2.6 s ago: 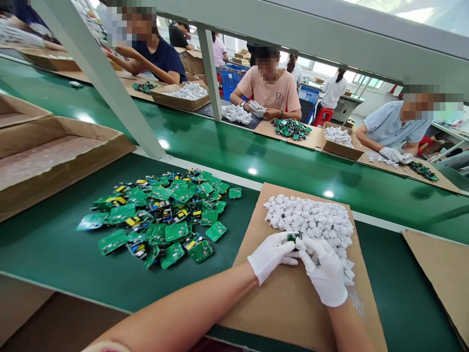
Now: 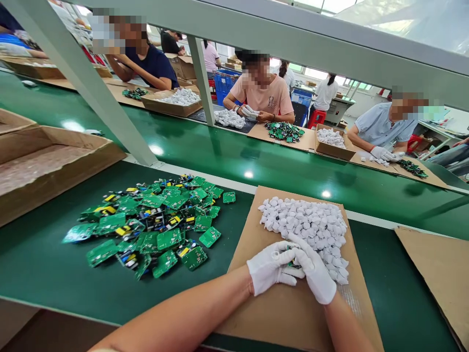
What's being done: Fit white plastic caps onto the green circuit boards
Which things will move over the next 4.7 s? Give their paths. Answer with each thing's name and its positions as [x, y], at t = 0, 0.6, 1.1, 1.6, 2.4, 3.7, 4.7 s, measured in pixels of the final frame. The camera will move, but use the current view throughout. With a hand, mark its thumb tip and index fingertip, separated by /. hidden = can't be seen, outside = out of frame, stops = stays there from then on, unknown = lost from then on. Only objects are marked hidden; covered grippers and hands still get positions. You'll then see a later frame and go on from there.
green circuit board: [292, 257] [290, 250] [289, 249] [295, 247] [292, 246] [296, 247] [254, 176]
left hand: [297, 252]/[301, 251] [300, 253]/[305, 254] [302, 258]/[307, 256] [299, 249]/[307, 254] [293, 258]/[302, 247] [302, 255]/[306, 258] [261, 174]/[256, 171]
right hand: [296, 248]/[290, 233] [294, 247]/[286, 236] [297, 245]/[286, 236] [291, 252]/[286, 237] [296, 253]/[291, 249] [297, 247]/[287, 237] [306, 245]/[300, 237]

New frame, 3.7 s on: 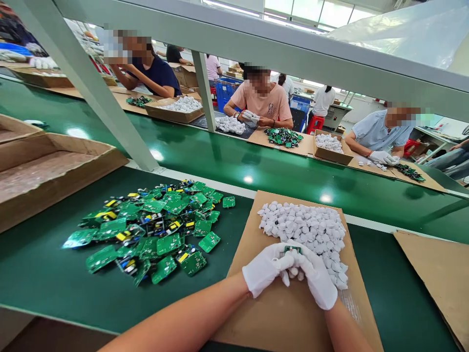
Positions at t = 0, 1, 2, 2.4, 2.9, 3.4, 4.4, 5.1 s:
green circuit board: [293, 250] [253, 182] [234, 184] stops
green circuit board: [229, 202] hidden [297, 254] [298, 271] [298, 268] [297, 267] [279, 238] [281, 238]
white plastic cap: [292, 257] hidden [233, 181] stops
left hand: [300, 259]/[305, 262] [259, 179]/[255, 177] [295, 244]/[299, 247] [299, 265]/[303, 263] [299, 262]/[302, 261] [297, 259]/[302, 252] [285, 236]/[290, 228] [288, 240]/[291, 235]
right hand: [295, 251]/[285, 242] [305, 250]/[299, 242] [332, 248]/[323, 239] [338, 288]/[334, 265] [341, 278]/[341, 276] [376, 277]/[367, 267] [314, 252]/[298, 264] [302, 260]/[300, 260]

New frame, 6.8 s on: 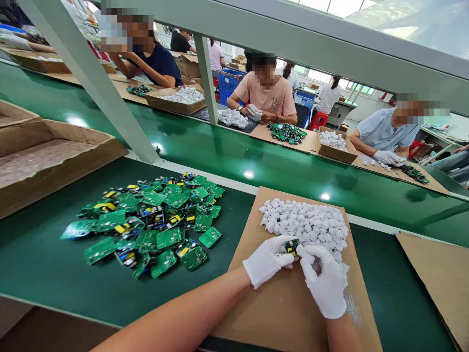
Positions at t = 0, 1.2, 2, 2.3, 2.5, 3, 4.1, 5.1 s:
green circuit board: [291, 248] [289, 249] [298, 256] [293, 247] [297, 248] [296, 248] [297, 255] [298, 258]
left hand: [299, 259]/[301, 240] [305, 258]/[304, 260] [300, 251]/[305, 261] [303, 255]/[300, 257] [298, 248]/[301, 261] [299, 250]/[298, 260] [298, 253]/[302, 252] [298, 264]/[306, 261]
right hand: [307, 257]/[305, 250] [292, 263]/[294, 244] [298, 259]/[291, 252] [302, 260]/[306, 235] [296, 253]/[295, 234] [300, 255]/[294, 238] [303, 249]/[295, 236] [304, 258]/[298, 237]

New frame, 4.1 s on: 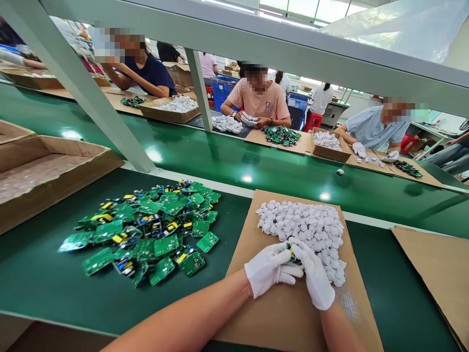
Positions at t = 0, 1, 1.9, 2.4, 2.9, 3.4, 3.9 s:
green circuit board: [292, 254] [293, 257] [288, 245] [280, 252] [284, 250] [291, 252] [292, 249]
left hand: [294, 252]/[297, 251] [293, 263]/[301, 259] [298, 253]/[300, 253] [293, 260]/[297, 249] unknown
right hand: [298, 248]/[290, 236] [299, 257]/[293, 237] [312, 253]/[310, 232] [268, 313]/[279, 263] [300, 286]/[300, 244] [294, 252]/[287, 241] [294, 250]/[284, 244]

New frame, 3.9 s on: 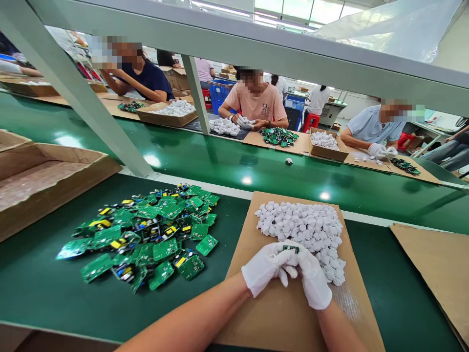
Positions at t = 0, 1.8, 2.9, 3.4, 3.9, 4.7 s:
green circuit board: [291, 249] [293, 249] [262, 185] [239, 183] stops
green circuit board: [207, 244] [207, 244] [207, 244] [207, 244] [207, 244] [244, 238]
white plastic cap: [291, 257] [293, 256] hidden [238, 181] stops
left hand: [294, 252]/[302, 257] [299, 254]/[305, 255] [266, 177]/[266, 177] [305, 259]/[306, 252] [305, 301]/[312, 261] [249, 243]/[252, 239]
right hand: [294, 251]/[283, 245] [299, 250]/[286, 242] [297, 251]/[297, 232] [299, 252]/[308, 229] [299, 261]/[290, 237] [318, 248]/[311, 234]

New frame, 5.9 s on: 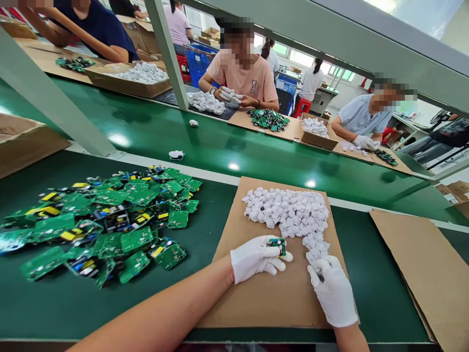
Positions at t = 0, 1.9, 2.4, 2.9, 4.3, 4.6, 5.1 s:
green circuit board: [276, 246] [274, 243] [263, 228] [264, 233] [257, 220] [262, 226] [267, 231]
white plastic cap: hidden hidden hidden hidden [283, 262] [286, 262] [278, 234]
left hand: [283, 251]/[284, 248] [279, 247]/[280, 245] [274, 233]/[276, 230] [268, 228]/[271, 226] [262, 222]/[267, 214] [268, 231]/[271, 219] [276, 239]/[274, 235]
right hand: [313, 267]/[311, 267] [324, 228]/[313, 225] [285, 239]/[283, 237] unknown

